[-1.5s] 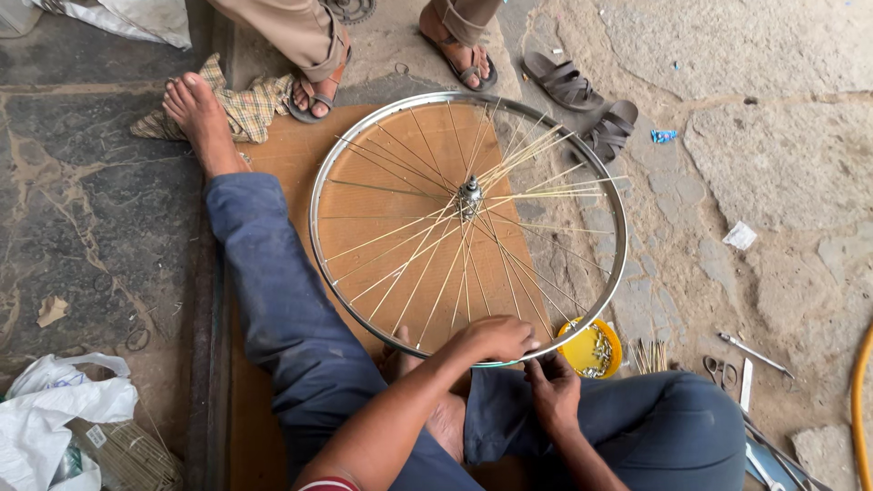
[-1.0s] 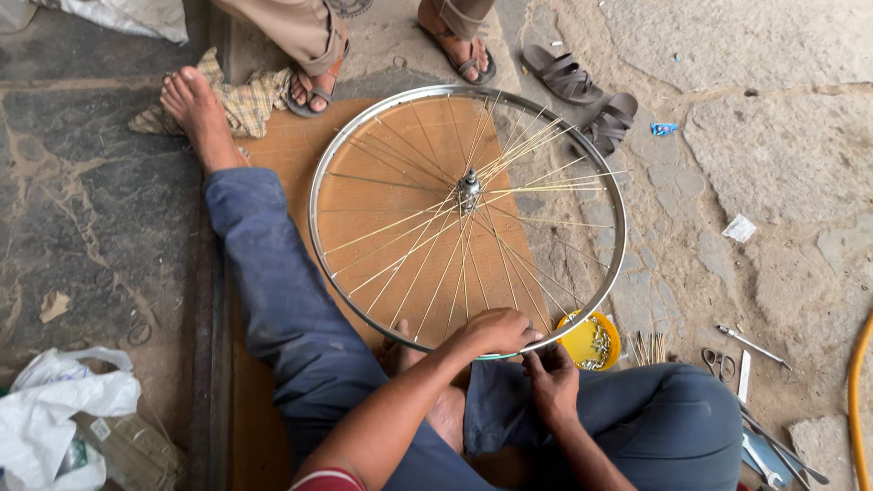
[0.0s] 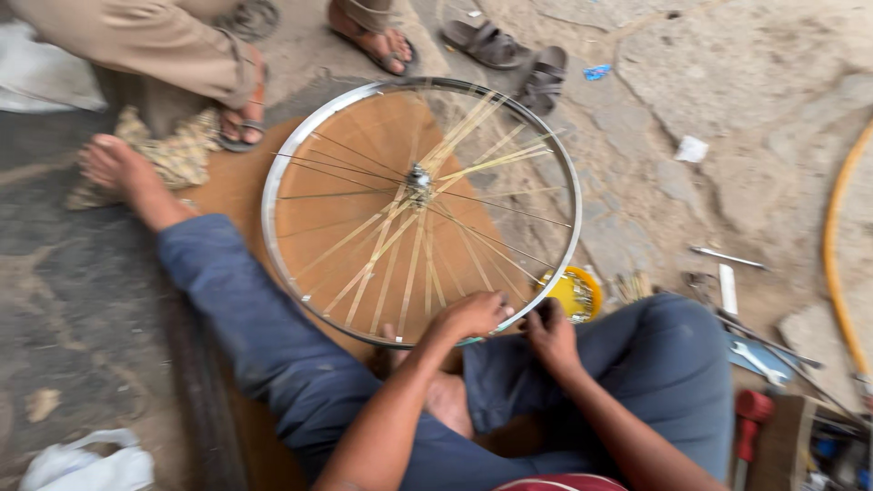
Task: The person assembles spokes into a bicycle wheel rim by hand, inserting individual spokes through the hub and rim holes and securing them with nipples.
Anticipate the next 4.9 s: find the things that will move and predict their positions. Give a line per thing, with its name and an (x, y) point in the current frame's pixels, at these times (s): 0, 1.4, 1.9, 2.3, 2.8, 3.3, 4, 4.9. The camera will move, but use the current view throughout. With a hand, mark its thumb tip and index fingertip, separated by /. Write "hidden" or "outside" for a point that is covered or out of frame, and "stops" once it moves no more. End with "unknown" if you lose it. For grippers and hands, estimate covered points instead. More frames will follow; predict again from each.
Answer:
spoked bicycle wheel: (419, 199) (417, 209) (407, 215) (387, 220) (395, 219) (391, 215) (409, 227) (399, 215)
left hand: (513, 307)/(503, 308) (435, 346)/(446, 330) (443, 259)/(442, 256) (416, 248)/(422, 251) (419, 249)/(422, 250) (439, 258)/(442, 256) (483, 305)/(486, 297) (504, 303)/(508, 302)
right hand: (530, 308)/(532, 308) (480, 333)/(486, 320) (479, 300)/(465, 278) (456, 259)/(453, 266) (433, 202)/(429, 203) (482, 325)/(476, 320) (532, 332)/(544, 324) (533, 314)/(529, 290)

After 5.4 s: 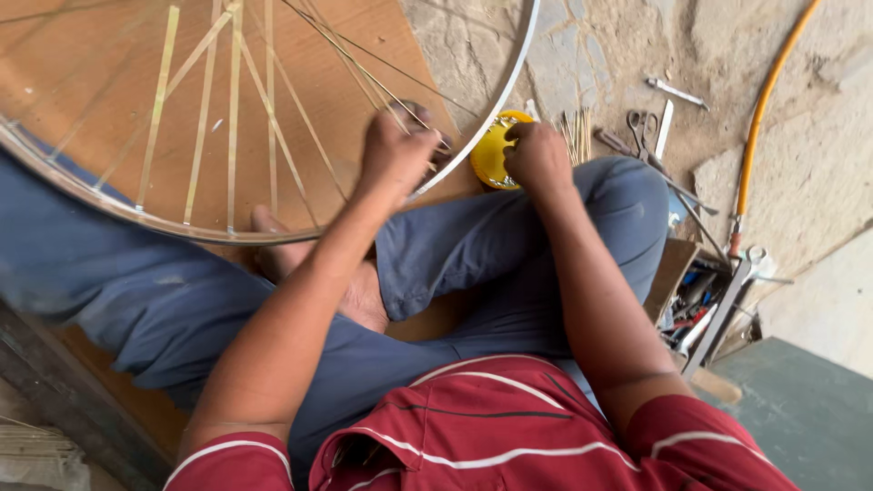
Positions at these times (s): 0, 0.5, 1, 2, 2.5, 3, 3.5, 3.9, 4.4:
spoked bicycle wheel: (252, 48) (240, 40) (236, 19) (236, 3) outside outside (262, 3) outside (284, 7)
left hand: (432, 133)/(430, 121) (431, 137)/(425, 120) (430, 134)/(429, 129) (428, 140)/(423, 127) (439, 148)/(421, 132) (440, 155)/(417, 132) (433, 165)/(410, 149) (435, 164)/(416, 153) (441, 167)/(424, 152)
right hand: (507, 147)/(507, 136) (484, 133)/(490, 127) (493, 155)/(493, 139) (450, 162)/(456, 156) (445, 168)/(444, 167) (441, 174)/(442, 168) (503, 152)/(505, 143) (494, 148)/(494, 142) (499, 156)/(502, 144)

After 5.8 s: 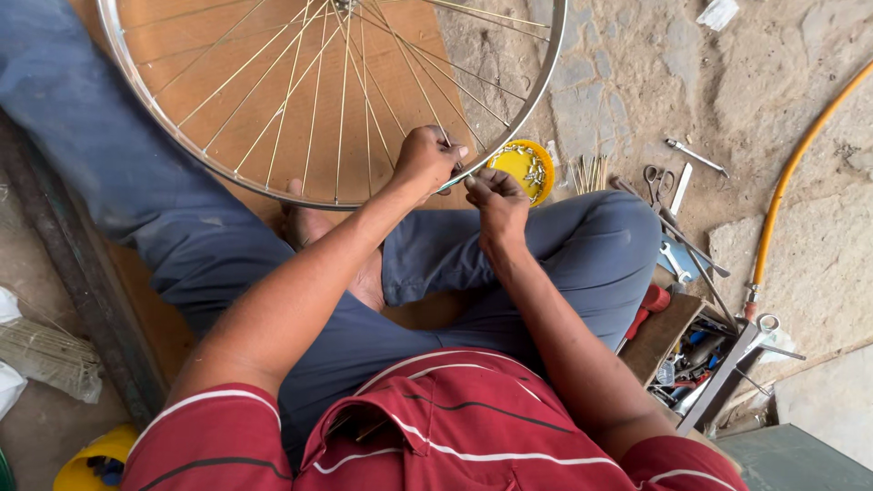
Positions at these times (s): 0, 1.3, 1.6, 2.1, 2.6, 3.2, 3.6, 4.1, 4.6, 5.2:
spoked bicycle wheel: (336, 27) (349, 15) (348, 9) (355, 5) outside outside outside (333, 17) outside (356, 17)
left hand: (465, 147)/(458, 153) (469, 169)/(454, 170) (464, 175)/(449, 174) (386, 205)/(380, 200) (405, 64)/(400, 68) (365, 40)/(376, 39) (377, 47)/(387, 48) (448, 129)/(450, 127) (482, 164)/(478, 168) (484, 171)/(479, 155)
right hand: (470, 177)/(478, 177) (465, 189)/(466, 188) (468, 195)/(468, 194) (530, 152)/(521, 156) (490, 170)/(487, 194) (429, 2)/outside (467, 15)/(463, 26) (544, 171)/(541, 160) (528, 186)/(538, 179) (535, 201)/(533, 191)

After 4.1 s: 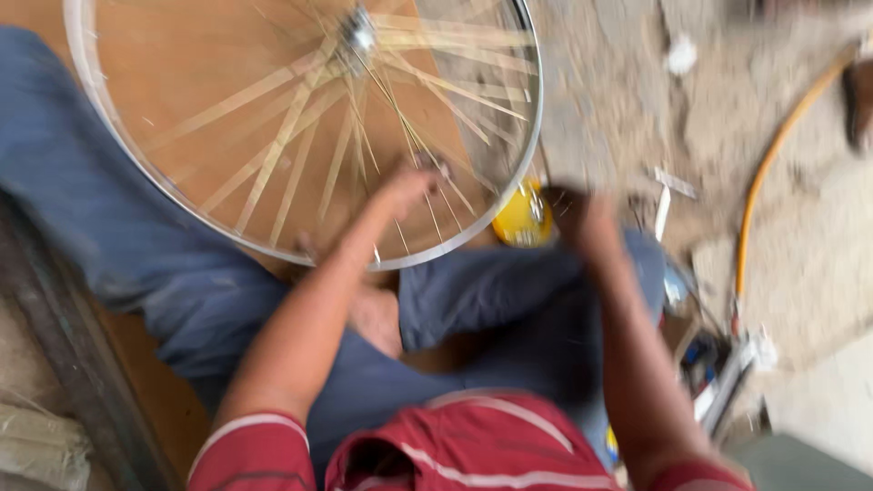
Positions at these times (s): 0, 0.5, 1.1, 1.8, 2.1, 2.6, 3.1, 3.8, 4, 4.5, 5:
spoked bicycle wheel: (327, 68) (335, 48) (353, 68) (330, 74) (333, 75) (339, 62) (340, 56) (339, 66) (333, 88) (350, 103) (340, 82)
left hand: (449, 166)/(449, 163) (483, 196)/(480, 200) (487, 203)/(480, 188) (497, 187)/(485, 176) (496, 191)/(485, 180) (498, 192)/(486, 179) (498, 193)/(483, 178) (503, 189)/(473, 175) (504, 193)/(475, 175) stops
right hand: (546, 200)/(541, 188) (523, 207)/(531, 200) (535, 224)/(531, 215) (508, 207)/(519, 209) (505, 206)/(513, 208) (508, 204)/(516, 201) (506, 209)/(503, 205) (508, 210)/(507, 206) (550, 202)/(554, 197) (563, 208)/(558, 201) (547, 214)/(541, 201)

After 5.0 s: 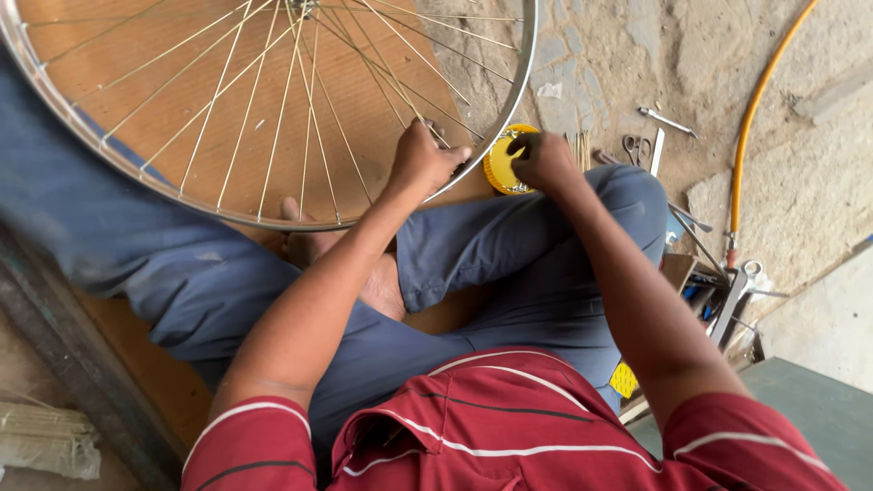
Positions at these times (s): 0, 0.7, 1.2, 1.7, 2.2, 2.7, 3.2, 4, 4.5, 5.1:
spoked bicycle wheel: (280, 27) (250, 39) (255, 76) (253, 33) outside outside outside outside outside outside
left hand: (464, 150)/(437, 132) (432, 153)/(423, 151) (441, 143)/(433, 143) (437, 146)/(428, 146) (453, 151)/(438, 144) (455, 148)/(439, 153) (457, 152)/(434, 157) (455, 147)/(438, 149) (452, 150)/(435, 152) (458, 153)/(438, 160)
right hand: (515, 167)/(508, 154) (500, 144)/(492, 127) (454, 175)/(456, 169) (444, 172)/(455, 172) (454, 169)/(454, 169) (451, 174)/(452, 169) (449, 175)/(449, 172) (442, 165)/(443, 161) (448, 166)/(452, 162) (474, 154)/(471, 151)

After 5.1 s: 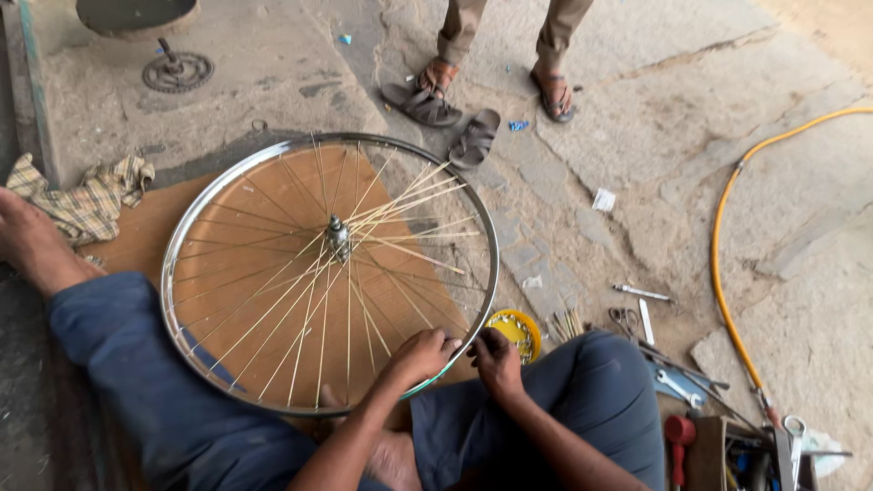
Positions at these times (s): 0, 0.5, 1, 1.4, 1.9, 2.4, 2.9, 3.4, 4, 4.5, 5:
spoked bicycle wheel: (334, 256) (334, 255) (330, 264) (324, 260) (326, 259) (327, 265) (325, 268) (318, 265) (322, 250) (333, 249) (337, 252)
left hand: (457, 338)/(444, 348) (419, 368)/(411, 367) (387, 287)/(386, 279) (382, 290)/(389, 296) (433, 311)/(437, 311) (467, 322)/(465, 326) (459, 309)/(452, 306) (452, 313)/(445, 311) (442, 325)/(435, 323) (428, 322)/(412, 312) (431, 328)/(420, 324)
right hand: (473, 339)/(471, 338) (440, 381)/(440, 359) (433, 350)/(420, 340) (379, 279)/(373, 268) (488, 362)/(484, 364) (510, 334)/(509, 332) (510, 332)/(505, 327) (471, 327)/(476, 324) (454, 336)/(456, 333) (443, 336)/(447, 333) (439, 342)/(443, 338)

